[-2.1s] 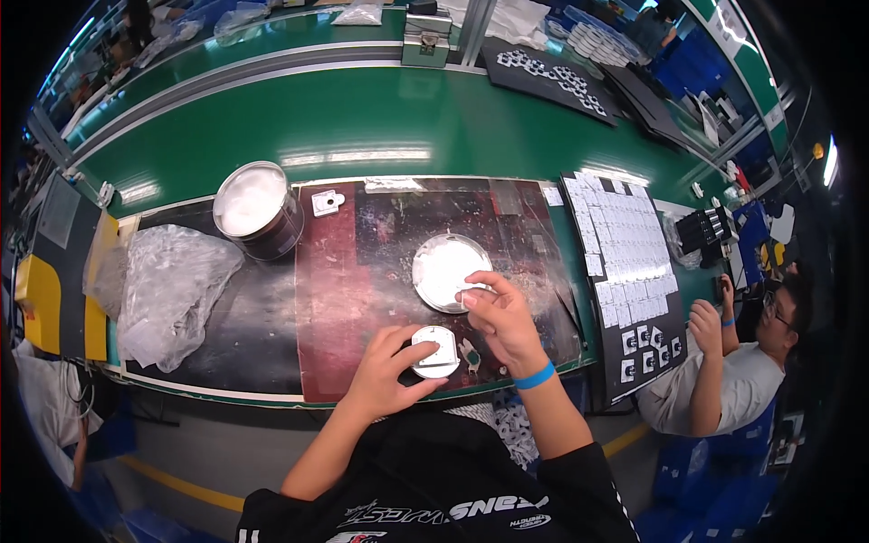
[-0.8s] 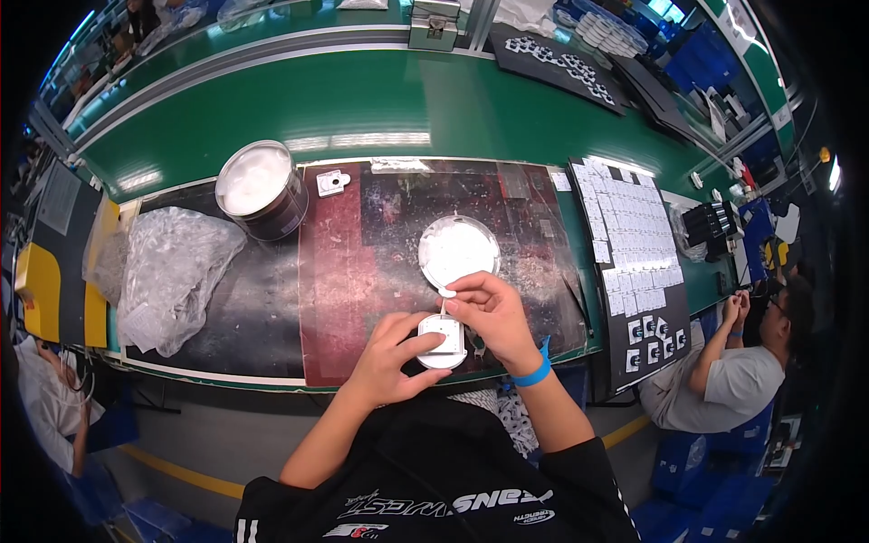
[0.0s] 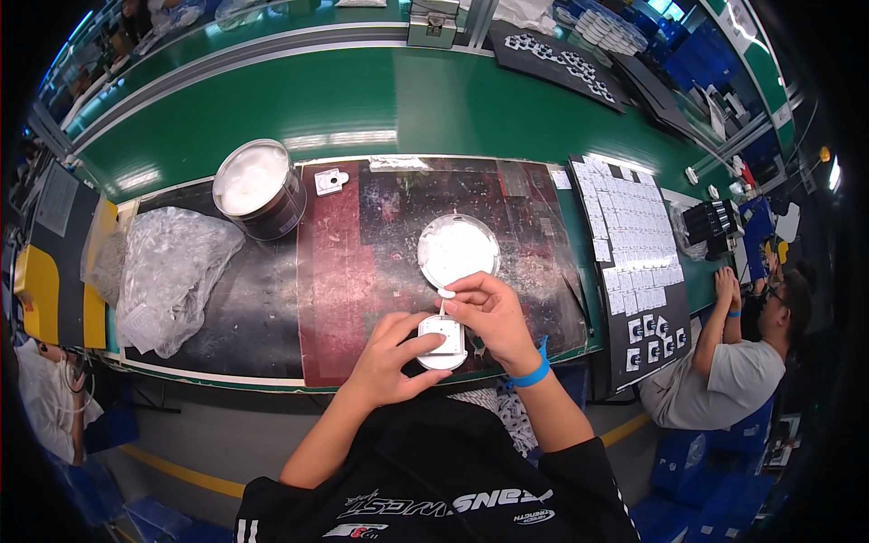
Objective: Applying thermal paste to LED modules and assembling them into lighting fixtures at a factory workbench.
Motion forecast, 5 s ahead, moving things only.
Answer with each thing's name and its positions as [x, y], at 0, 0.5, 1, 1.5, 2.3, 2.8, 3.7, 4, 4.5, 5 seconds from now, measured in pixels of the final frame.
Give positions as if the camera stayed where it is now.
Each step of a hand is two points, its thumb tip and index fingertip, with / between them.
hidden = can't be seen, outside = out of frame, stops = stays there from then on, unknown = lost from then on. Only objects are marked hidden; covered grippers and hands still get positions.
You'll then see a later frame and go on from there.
white round housing with LED board: [441, 342] [442, 347] [442, 345] [425, 178] [362, 129] stops
small white plastic pin: [445, 295] [444, 321] [444, 320] [421, 148] [400, 99] [400, 99] [400, 99] hidden hidden hidden
left hand: [443, 374]/[443, 337] [441, 380]/[444, 345] [440, 379]/[442, 344] [428, 207]/[399, 136] [414, 193]/[404, 188] [393, 237]/[373, 258] [395, 249]/[372, 274] [386, 235]/[371, 259] [343, 208]/[329, 231] [329, 236]/[302, 246]
right hand: [447, 307]/[447, 289] [460, 318]/[444, 314] [460, 322]/[446, 315] [516, 328]/[509, 325] [502, 333]/[501, 326] [510, 332]/[508, 327] [515, 325]/[514, 319] [511, 369]/[508, 365] [511, 425]/[515, 427] [488, 335]/[500, 336]

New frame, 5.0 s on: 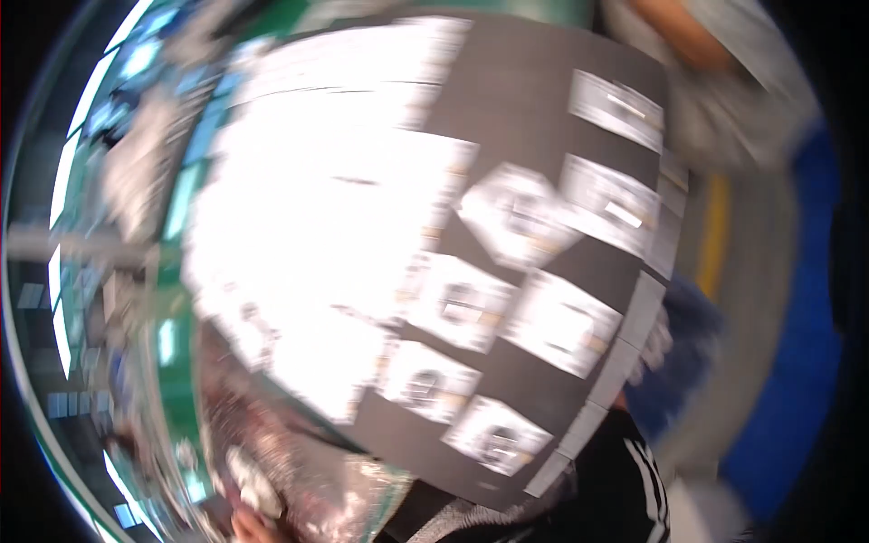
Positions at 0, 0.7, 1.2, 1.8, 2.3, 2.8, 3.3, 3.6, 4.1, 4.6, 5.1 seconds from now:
white ring-shaped housing: hidden hidden hidden [566, 542] [211, 359] [203, 364] [203, 364] [215, 393] [203, 385] stops
white ring-shaped housing: hidden hidden hidden [596, 524] [214, 364] [252, 394] [238, 374] [233, 383] [223, 398] stops
white ring-shaped housing: hidden hidden hidden outside [224, 365] [221, 348] [225, 342] stops
white ring-shaped housing: [236, 19] [236, 19] [236, 19] [236, 19] [236, 19] [236, 19] [236, 19] [236, 19] [213, 182] [206, 335] [207, 339]
white ring-shaped housing: outside outside outside outside outside outside outside outside outside outside [273, 92]
left hand: [241, 511]/[253, 514] [261, 498]/[275, 520] [266, 497]/[279, 517] [271, 487]/[280, 499] [265, 485]/[278, 499] [270, 483]/[283, 498] [266, 488]/[280, 503] [270, 486]/[283, 501] [273, 491]/[285, 508] stops
right hand: [504, 296]/[515, 279] [381, 370]/[379, 352] [507, 372]/[513, 353] [570, 532]/[602, 528] [235, 376]/[199, 361] [269, 384]/[214, 357] [261, 391]/[232, 382] [232, 403]/[205, 399] [226, 192]/[207, 164] [207, 314]/[218, 287] [304, 88]/[300, 68]

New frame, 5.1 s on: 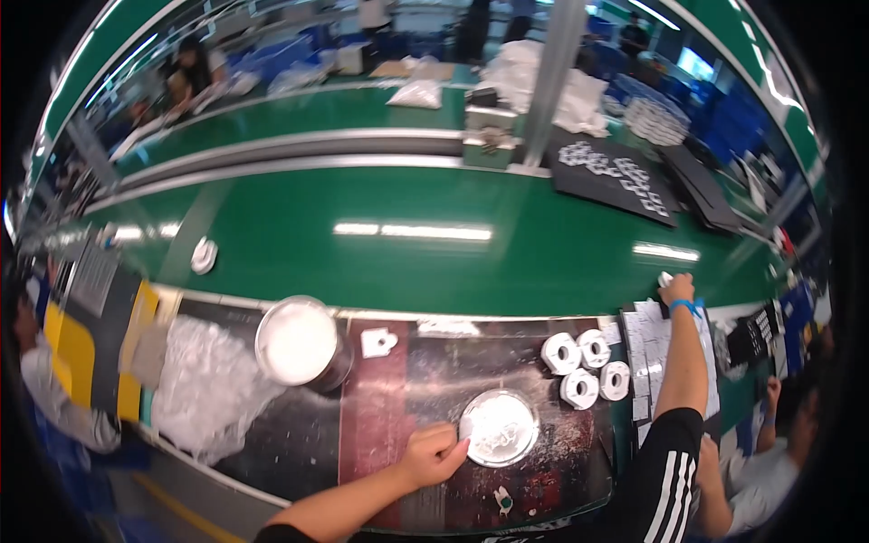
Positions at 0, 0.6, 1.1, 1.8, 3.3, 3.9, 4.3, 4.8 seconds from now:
white ring-shaped housing: [667, 281] [482, 501] [473, 507] [472, 500] [482, 488] stops
square LED board with lens: [655, 498] [655, 498] [655, 498] [653, 495] [523, 492] [497, 524] [509, 527] [487, 497]
left hand: [467, 440]/[438, 456] [457, 429]/[433, 442] [476, 514]/[486, 478] [463, 513]/[450, 469] [472, 507]/[485, 468] [478, 517]/[485, 500] [485, 525]/[479, 500] [481, 505]/[485, 456]
right hand: [663, 291]/[672, 282] [494, 517]/[486, 501] [536, 535]/[544, 523] [653, 497]/[661, 493] [520, 496]/[527, 483] [492, 533]/[502, 521] [506, 542]/[531, 504] [494, 504]/[489, 490]

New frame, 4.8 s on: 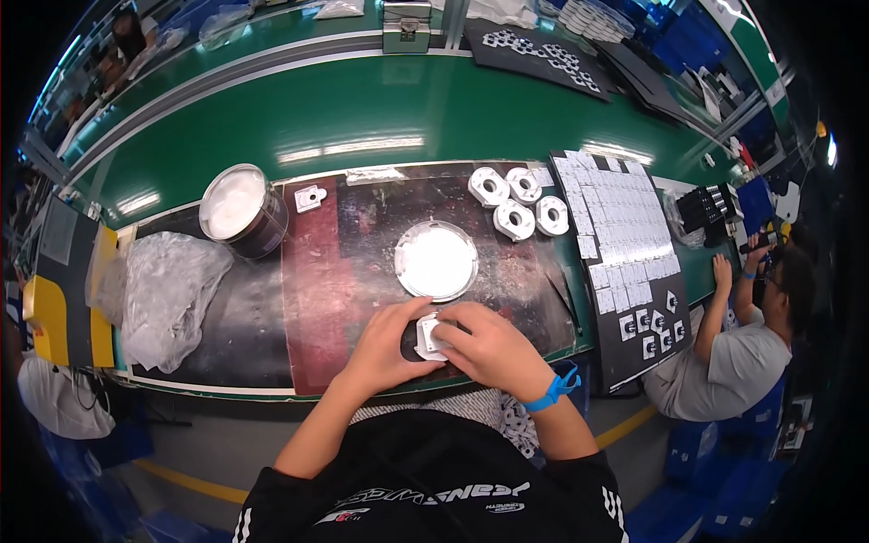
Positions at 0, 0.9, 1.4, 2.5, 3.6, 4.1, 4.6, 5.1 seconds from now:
white ring-shaped housing: [432, 338] [434, 337] [433, 337] [405, 344] stops
square LED board with lens: [433, 335] [431, 334] [432, 335] [406, 340] [406, 340] [409, 341] stops
small white plastic pin: hidden hidden hidden hidden [316, 345] [431, 327] [414, 263] hidden
left hand: [436, 360]/[427, 297] [437, 364]/[431, 308] [438, 362]/[435, 313] [401, 367]/[390, 313] [309, 340]/[301, 341] [417, 369]/[397, 339] [423, 369]/[408, 315] [424, 368]/[408, 314]
right hand: [447, 351]/[436, 331] [446, 354]/[435, 336] [447, 356]/[435, 334] [449, 364]/[444, 334] [439, 372]/[441, 356] [444, 336]/[445, 326] [425, 265]/[425, 257] [419, 263]/[419, 257]

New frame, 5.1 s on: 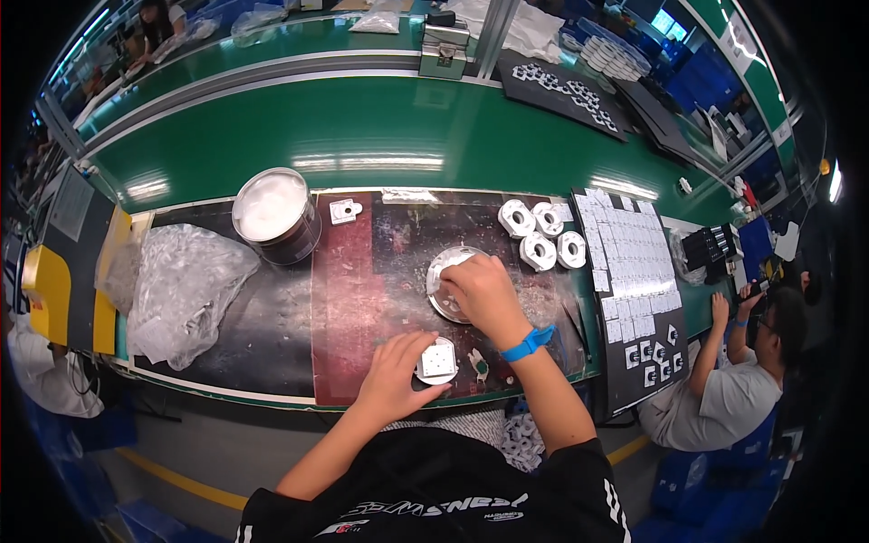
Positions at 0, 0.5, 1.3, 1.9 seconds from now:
small white plastic pin: hidden hidden [471, 320] [495, 301]
left hand: [443, 386]/[434, 334] [443, 386]/[434, 332] [442, 401]/[438, 362] [443, 398]/[437, 363]
right hand: [447, 286]/[448, 280] [448, 288]/[449, 281] [468, 333]/[474, 313] [496, 311]/[508, 296]

